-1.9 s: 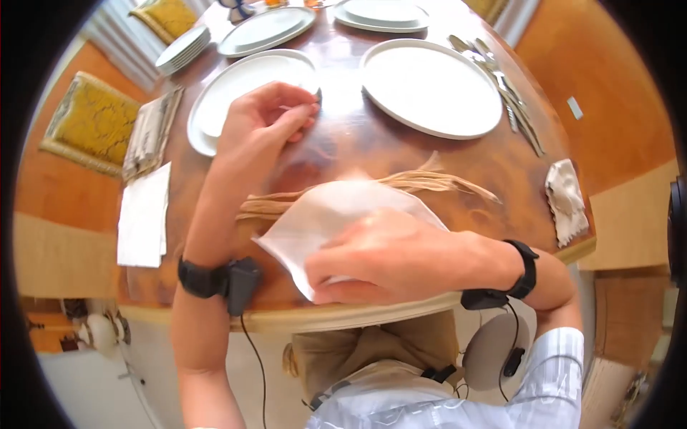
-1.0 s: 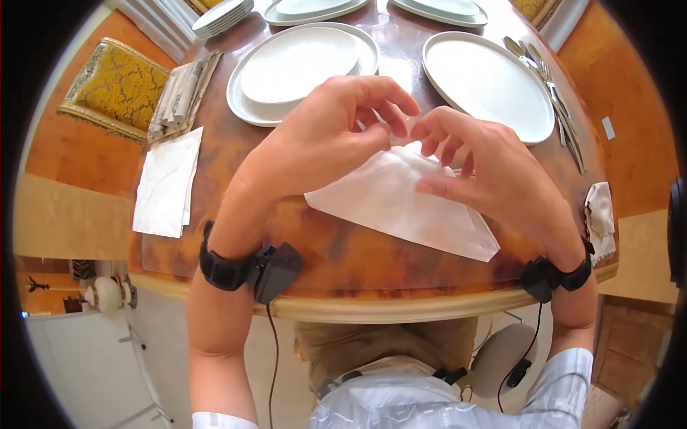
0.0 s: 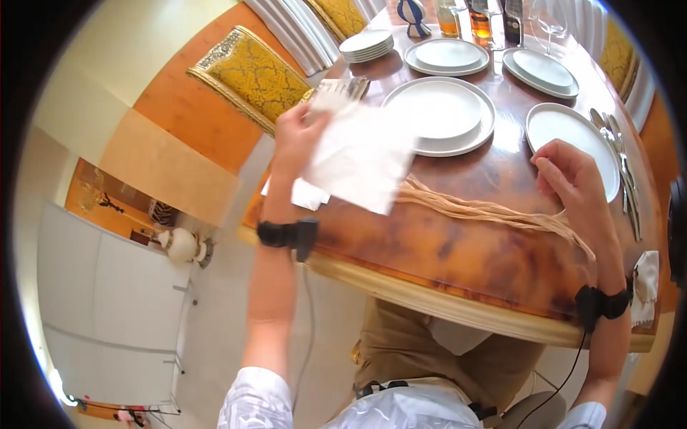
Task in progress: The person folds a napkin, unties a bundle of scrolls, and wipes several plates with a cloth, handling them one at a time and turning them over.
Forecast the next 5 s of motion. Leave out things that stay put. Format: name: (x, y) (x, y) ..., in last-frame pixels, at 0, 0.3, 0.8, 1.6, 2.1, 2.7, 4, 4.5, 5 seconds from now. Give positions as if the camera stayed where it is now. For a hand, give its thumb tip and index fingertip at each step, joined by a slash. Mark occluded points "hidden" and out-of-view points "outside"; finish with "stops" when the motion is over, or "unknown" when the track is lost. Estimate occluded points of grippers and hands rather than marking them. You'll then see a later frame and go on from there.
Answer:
white napkin: (360, 156) (308, 167) (313, 166) (315, 165) (309, 164) (323, 160) (316, 162) (317, 162) (322, 151)
left hand: (327, 115)/(324, 112) (282, 143)/(282, 143) (298, 165)/(290, 155) (302, 172)/(300, 174) (288, 166)/(291, 166) (325, 177)/(321, 170) (301, 155)/(297, 159) (300, 151)/(298, 152) (334, 175)/(328, 170)
right hand: (537, 164)/(535, 167) (532, 172)/(530, 175) (533, 185)/(528, 184) (528, 195)/(527, 194) (527, 196)/(527, 195) (525, 201)/(527, 200) stops

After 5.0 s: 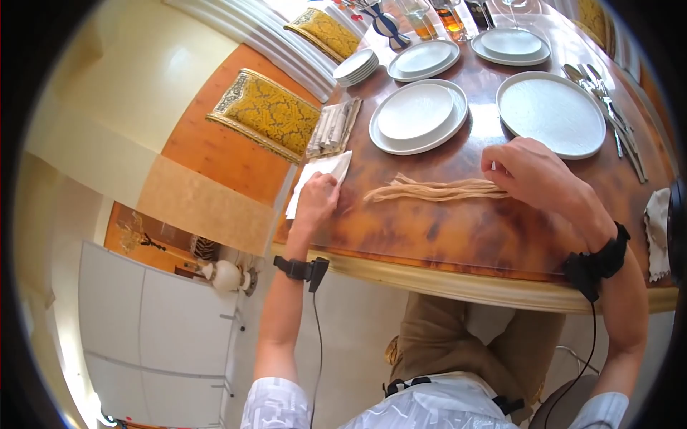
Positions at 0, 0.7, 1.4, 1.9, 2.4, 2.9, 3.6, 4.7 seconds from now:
white napkin: (325, 169) (310, 180) (329, 169) (322, 180) (329, 171) stops
left hand: (338, 188)/(334, 184) (302, 176)/(305, 176) (341, 188)/(333, 185) (316, 179)/(322, 182) (329, 179)/(327, 186) (322, 183)/(326, 184) (329, 184)/(329, 189) (331, 186)/(328, 189)

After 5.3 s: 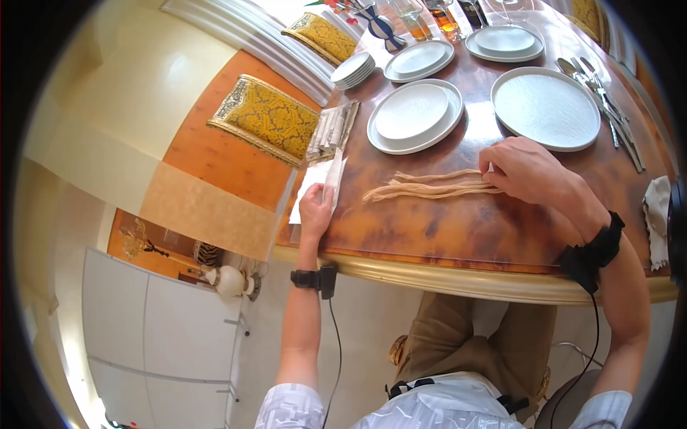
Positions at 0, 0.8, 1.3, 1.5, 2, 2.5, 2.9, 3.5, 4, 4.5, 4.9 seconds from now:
white napkin: (330, 175) (327, 176) (327, 176) (327, 176) (327, 178) (324, 178) (327, 178) (317, 184) (316, 181) (306, 188) (323, 176)
left hand: (331, 188)/(328, 191) (330, 189)/(326, 192) (329, 189)/(326, 193) (330, 189)/(326, 193) (328, 190)/(325, 193) (325, 190)/(325, 194) (329, 190)/(326, 194) (306, 190)/(307, 187) (305, 185)/(300, 175) (284, 183)/(279, 174) (335, 189)/(336, 184)

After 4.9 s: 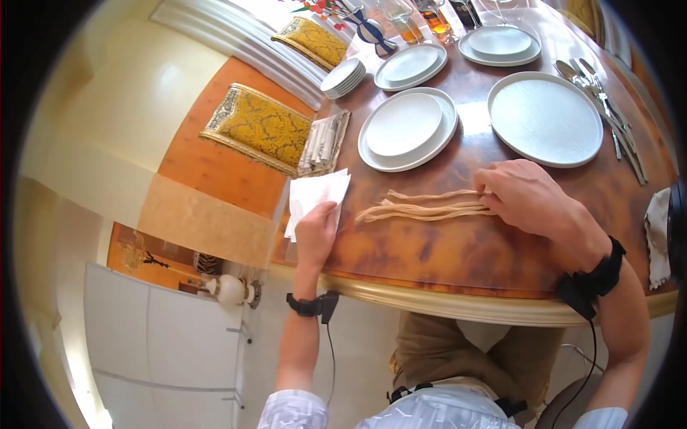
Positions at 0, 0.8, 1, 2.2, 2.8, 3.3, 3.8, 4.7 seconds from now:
white napkin: (315, 195) (254, 197) (320, 198) (314, 205) stops
bundle of tan raffia strings: (440, 206) (440, 206) (440, 206) (466, 206) (473, 206) (479, 210) (478, 214) (464, 193)
left hand: (327, 210)/(328, 203) (233, 199)/(232, 195) (312, 207)/(311, 201) (454, 178)/(457, 172) (451, 191)/(455, 177) (452, 192)/(456, 174) (456, 208)/(454, 192) (445, 202)/(435, 196)
right hand: (488, 196)/(493, 194) (487, 198)/(491, 192) (488, 196)/(491, 192) (488, 193)/(491, 190) (487, 194)/(487, 181) (498, 192)/(488, 167) (492, 200)/(499, 177) (482, 195)/(498, 198)

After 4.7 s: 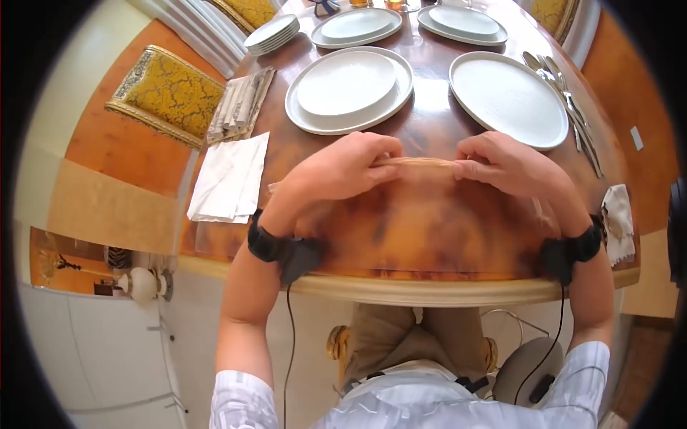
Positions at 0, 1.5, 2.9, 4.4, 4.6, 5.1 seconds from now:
bundle of tan raffia strings: (421, 164) (216, 140) hidden hidden (218, 170) (218, 170)
small white plate: (346, 83) (346, 83) (346, 83) (339, 10) (343, 13) (355, 21)
left hand: (405, 173)/(390, 166) (219, 140)/(218, 151) (299, 103)/(288, 96) (311, 17)/(312, 19) (320, 19)/(321, 20) (337, 31)/(327, 36)
right hand: (454, 169)/(465, 172) (464, 180)/(468, 175) (462, 181)/(468, 175) (467, 173)/(472, 172) stops

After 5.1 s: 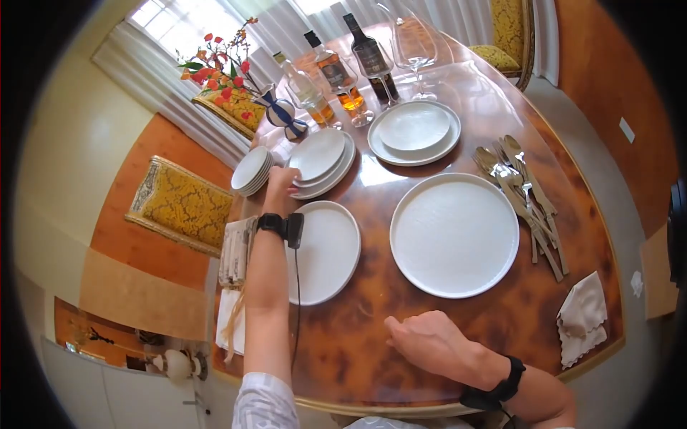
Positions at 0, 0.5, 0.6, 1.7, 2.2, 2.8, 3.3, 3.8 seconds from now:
small white plate: (317, 154) (304, 163) (283, 171) (275, 286) (311, 244) (428, 120) (474, 94) (484, 101)
small white plate: (325, 169) (308, 174) (288, 182) (299, 300) (327, 259) (431, 142) (466, 126) (486, 116)
left hand: (302, 171)/(296, 174) (284, 174)/(289, 169) (266, 183)/(272, 176) (253, 293)/(259, 277) (279, 256)/(288, 243) (395, 127)/(398, 120) (455, 95)/(462, 92) (467, 100)/(472, 96)

